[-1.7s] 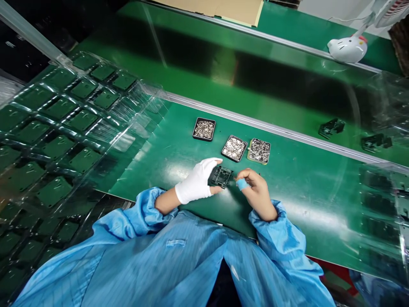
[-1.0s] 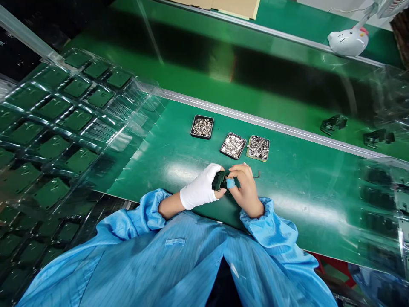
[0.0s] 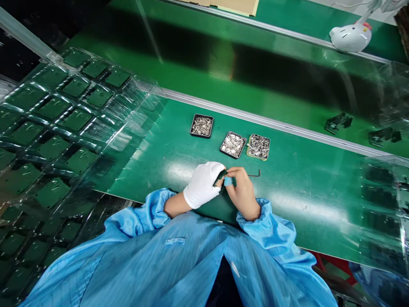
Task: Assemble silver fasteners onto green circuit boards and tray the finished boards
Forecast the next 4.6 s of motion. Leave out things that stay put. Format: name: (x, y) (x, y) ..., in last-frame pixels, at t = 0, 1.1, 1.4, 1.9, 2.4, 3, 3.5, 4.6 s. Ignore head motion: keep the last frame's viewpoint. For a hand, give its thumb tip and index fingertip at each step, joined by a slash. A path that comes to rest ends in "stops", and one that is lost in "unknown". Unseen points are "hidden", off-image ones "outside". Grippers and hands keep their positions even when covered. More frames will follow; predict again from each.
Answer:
left hand: (220, 177)/(225, 171) (222, 174)/(225, 166) (214, 165)/(216, 159) (223, 167)/(225, 167) (227, 177)/(224, 183) (228, 184)/(220, 191) (224, 180)/(217, 192) (221, 184)/(227, 169)
right hand: (229, 178)/(226, 178) (239, 155)/(233, 153) (237, 150)/(232, 150) (228, 166)/(228, 170) (225, 177)/(224, 181) (222, 188)/(220, 184) (227, 183)/(224, 182) (232, 173)/(228, 173)

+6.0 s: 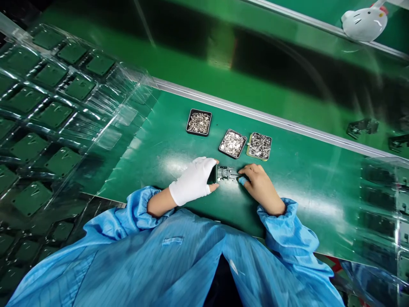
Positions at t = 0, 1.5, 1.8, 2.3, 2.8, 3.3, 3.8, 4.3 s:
green circuit board assembly: (222, 174) (224, 173) (221, 176) (222, 181) (224, 182) (224, 182) (221, 181) (221, 181)
left hand: (215, 184)/(218, 165) (217, 185)/(220, 166) (217, 184)/(222, 162) (216, 191)/(220, 167) (213, 176)/(216, 167) (221, 171)/(218, 173) (219, 175)/(225, 170) (222, 173)/(224, 170)
right hand: (245, 177)/(238, 175) (238, 173)/(236, 172) (226, 187)/(223, 186) (271, 153)/(263, 149) (264, 155)/(263, 154) (230, 174)/(227, 173) stops

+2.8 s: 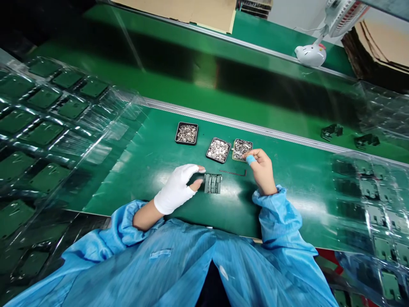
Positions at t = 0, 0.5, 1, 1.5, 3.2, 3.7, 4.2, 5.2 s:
green circuit board assembly: (212, 183) (212, 183) (210, 183) (209, 182) hidden hidden (296, 125) (296, 125)
green circuit board assembly: hidden hidden hidden hidden hidden hidden (167, 183) (211, 183)
left hand: (202, 179)/(205, 171) (209, 174)/(207, 177) (208, 179)/(214, 174) (211, 176)/(213, 174) (73, 140)/(81, 145) (43, 183)/(67, 166) (184, 200)/(191, 174) (215, 149)/(215, 149)
right hand: (246, 157)/(246, 157) (217, 176)/(214, 175) stops

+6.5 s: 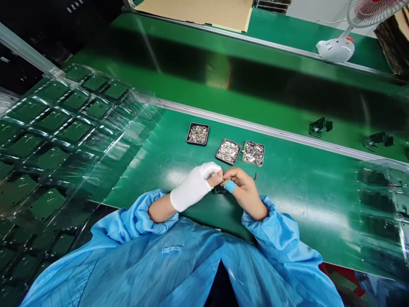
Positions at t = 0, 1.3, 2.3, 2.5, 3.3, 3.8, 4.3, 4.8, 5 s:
left hand: (224, 178)/(218, 183) (223, 201)/(217, 177) (215, 194)/(222, 179) (216, 186)/(224, 177) (221, 194)/(221, 174) (219, 194)/(221, 176) (210, 174)/(212, 167) (210, 171)/(213, 166) (212, 168)/(216, 167)
right hand: (223, 182)/(224, 179) (228, 188)/(227, 190) (226, 185)/(223, 187) (226, 185)/(223, 186) (228, 184)/(222, 178) (235, 164)/(230, 163) (233, 157)/(228, 156) (236, 153)/(230, 153) (231, 158)/(229, 160)

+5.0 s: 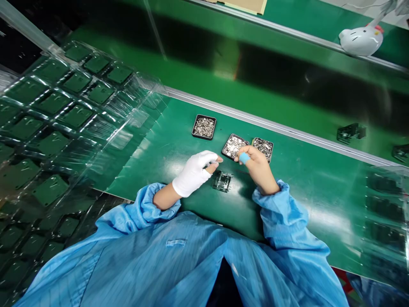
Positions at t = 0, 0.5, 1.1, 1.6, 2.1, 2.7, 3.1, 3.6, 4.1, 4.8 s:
left hand: (218, 164)/(221, 163) (229, 175)/(224, 179) (222, 189)/(227, 170) (218, 189)/(228, 173) (218, 178)/(218, 180) (220, 190)/(222, 171) stops
right hand: (238, 154)/(235, 156) (230, 175)/(229, 176) (235, 180)/(233, 183) (235, 180)/(229, 179) (229, 183)/(221, 180) (247, 176)/(241, 172) (243, 180)/(235, 178) stops

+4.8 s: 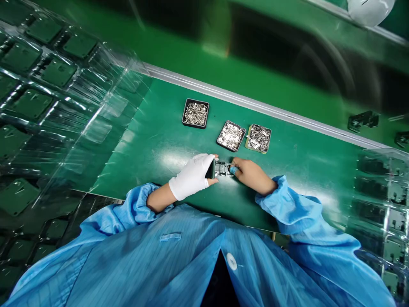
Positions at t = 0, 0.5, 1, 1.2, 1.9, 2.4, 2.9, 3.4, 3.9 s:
green circuit board assembly: (220, 169) (220, 169) (227, 167) (222, 172) (225, 174) stops
left hand: (215, 180)/(219, 160) (216, 180)/(218, 160) (221, 182)/(223, 155) (219, 180)/(225, 161) (215, 174)/(218, 157) (225, 172)/(217, 181) (220, 167)/(224, 159) (221, 167)/(227, 163) (222, 167)/(224, 157)
right hand: (240, 172)/(232, 170) (238, 171)/(232, 171) (228, 181)/(225, 180) (258, 153)/(252, 151) (271, 136)/(266, 136) (230, 182)/(222, 175) (231, 168)/(229, 170) (229, 168)/(227, 168) (229, 166)/(229, 163)

